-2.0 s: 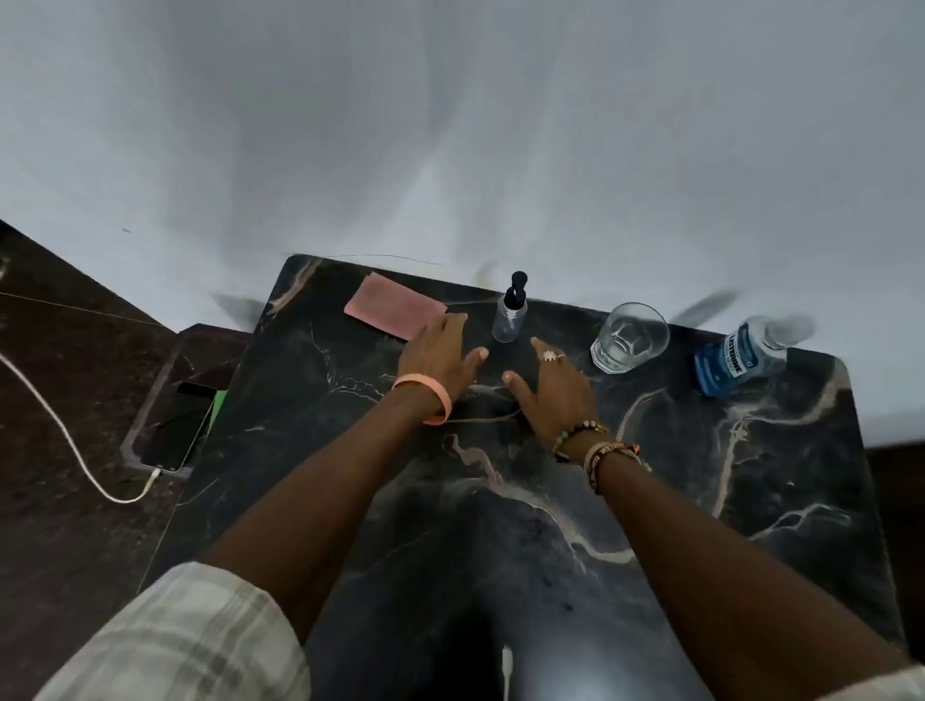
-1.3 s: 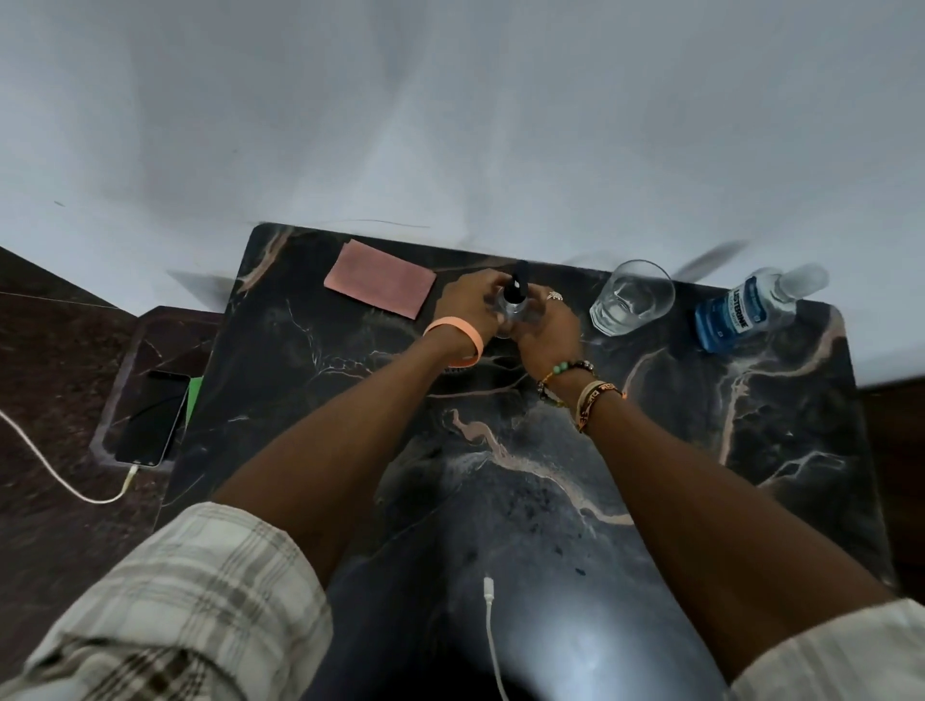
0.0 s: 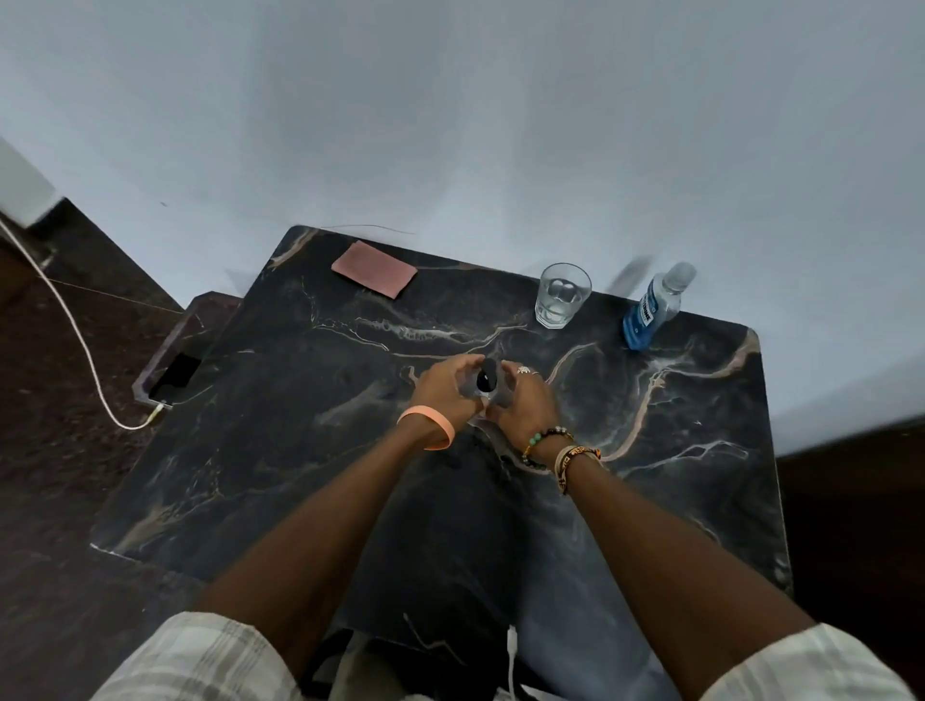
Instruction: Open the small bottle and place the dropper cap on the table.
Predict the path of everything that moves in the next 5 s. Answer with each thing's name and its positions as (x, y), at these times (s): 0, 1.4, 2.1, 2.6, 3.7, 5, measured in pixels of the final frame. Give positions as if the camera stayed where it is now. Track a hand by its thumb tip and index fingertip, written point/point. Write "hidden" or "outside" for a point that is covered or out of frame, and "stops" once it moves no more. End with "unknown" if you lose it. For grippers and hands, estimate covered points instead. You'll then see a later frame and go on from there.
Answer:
black dropper cap with white tube: (487, 377) (481, 382) (480, 383) (478, 381) (472, 318) (356, 378)
left hand: (487, 405)/(483, 361) (489, 397)/(486, 370) (489, 405)/(492, 379) (493, 400)/(480, 366) (496, 318)/(469, 309) (368, 392)/(367, 380)
right hand: (477, 404)/(487, 380) (488, 396)/(490, 396) (484, 399)/(490, 391) (485, 397)/(486, 390) (468, 419)/(497, 367) (377, 392)/(362, 375)

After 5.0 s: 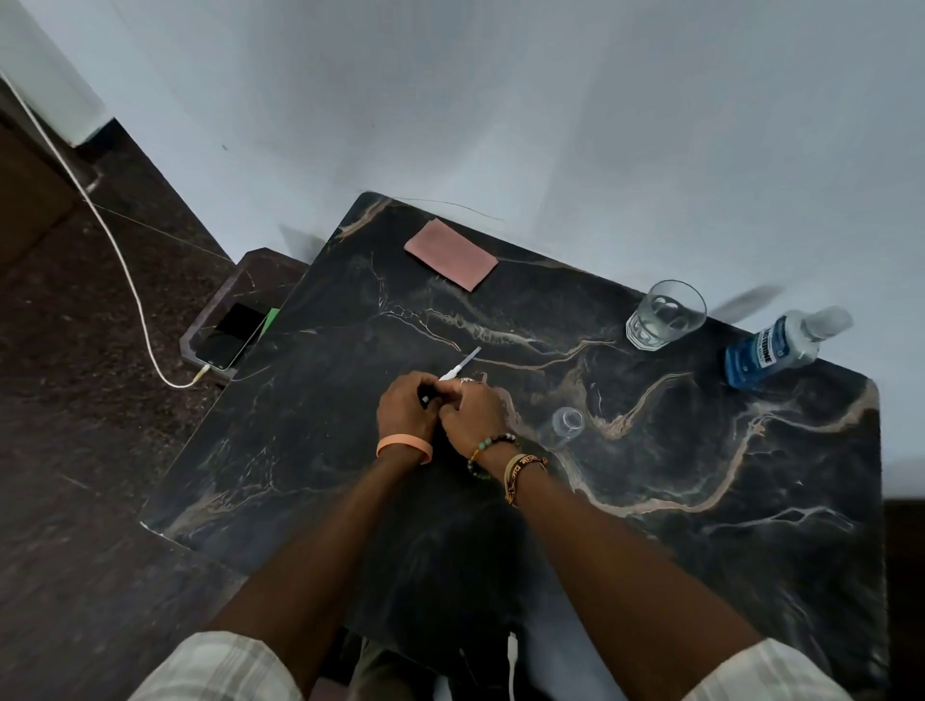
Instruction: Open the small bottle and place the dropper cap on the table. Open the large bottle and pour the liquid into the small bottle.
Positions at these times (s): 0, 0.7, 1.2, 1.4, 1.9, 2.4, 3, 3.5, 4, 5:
large blue mouthwash bottle: (769, 350) (769, 350) (769, 350) (769, 350) (775, 349) (755, 417) (686, 483) (674, 489) (676, 494) (669, 484)
translucent white screw cap: (828, 322) (828, 322) (828, 322) (828, 322) (823, 322) (818, 381) (744, 463) (732, 470) (736, 475) (728, 470)
left hand: (439, 399)/(439, 385) (478, 346)/(453, 301) (715, 346)/(720, 298) (758, 372)/(761, 327) (767, 363)/(784, 334) (794, 395)/(810, 368) (756, 492)/(757, 445) (737, 490)/(740, 447) (732, 501)/(760, 479) (719, 503)/(745, 441)
right hand: (455, 406)/(438, 382) (530, 332)/(521, 312) (855, 335)/(901, 321) (824, 365)/(882, 362) (776, 340)/(799, 336) (773, 393)/(789, 395) (694, 476)/(721, 463) (691, 479)/(702, 478) (689, 491)/(727, 494) (686, 491)/(706, 479)

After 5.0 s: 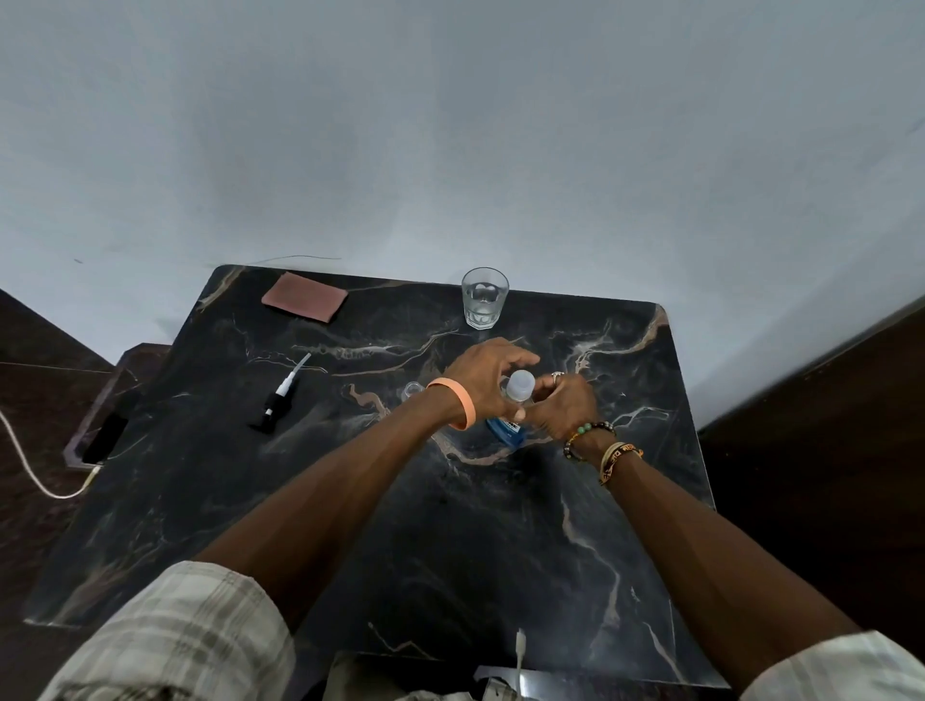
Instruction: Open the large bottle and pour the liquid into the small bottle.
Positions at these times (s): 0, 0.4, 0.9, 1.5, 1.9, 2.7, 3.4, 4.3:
translucent white screw cap: (520, 384) (520, 383) (522, 383) (519, 383) (520, 380) (582, 383) (611, 503) (598, 503)
left hand: (524, 413)/(531, 361) (524, 405)/(534, 361) (526, 405)/(538, 366) (521, 404)/(529, 370) (530, 403)/(521, 371) (593, 403)/(582, 369) (595, 571)/(604, 500) (420, 429)/(378, 395)
right hand: (502, 413)/(519, 401) (501, 414)/(518, 402) (502, 414)/(520, 403) (500, 414)/(519, 402) (499, 418)/(518, 390) (581, 401)/(598, 371) (596, 506)/(597, 492) (490, 452)/(540, 402)

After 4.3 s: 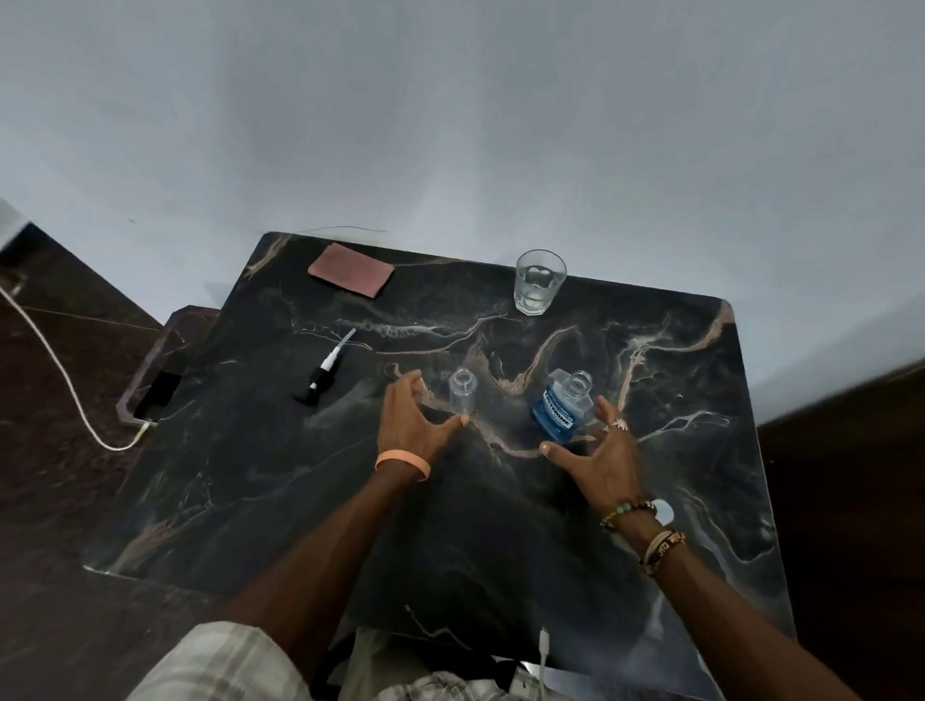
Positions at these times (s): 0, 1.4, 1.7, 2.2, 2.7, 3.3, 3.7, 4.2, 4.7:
small clear bottle: (462, 392) (484, 228) (503, 205) (518, 196) (530, 186) (537, 187) (535, 185) (537, 179) (535, 173)
large blue mouthwash bottle: (562, 406) (579, 199) (596, 168) (614, 143) (625, 137) (632, 137) (629, 136) (629, 130) (629, 124)
left hand: (467, 418)/(425, 379) (513, 243)/(468, 210) (531, 218)/(486, 184) (546, 212)/(500, 175) (556, 202)/(508, 166) (562, 204)/(514, 168) (560, 205)/(516, 167) (560, 199)/(517, 161) (559, 191)/(516, 156)
right hand: (539, 448)/(594, 398) (569, 216)/(589, 155) (601, 190)/(617, 122) (637, 164)/(649, 85) (647, 160)/(664, 79) (656, 163)/(670, 79) (660, 153)/(666, 74) (667, 147)/(666, 74) (664, 141)/(667, 65)

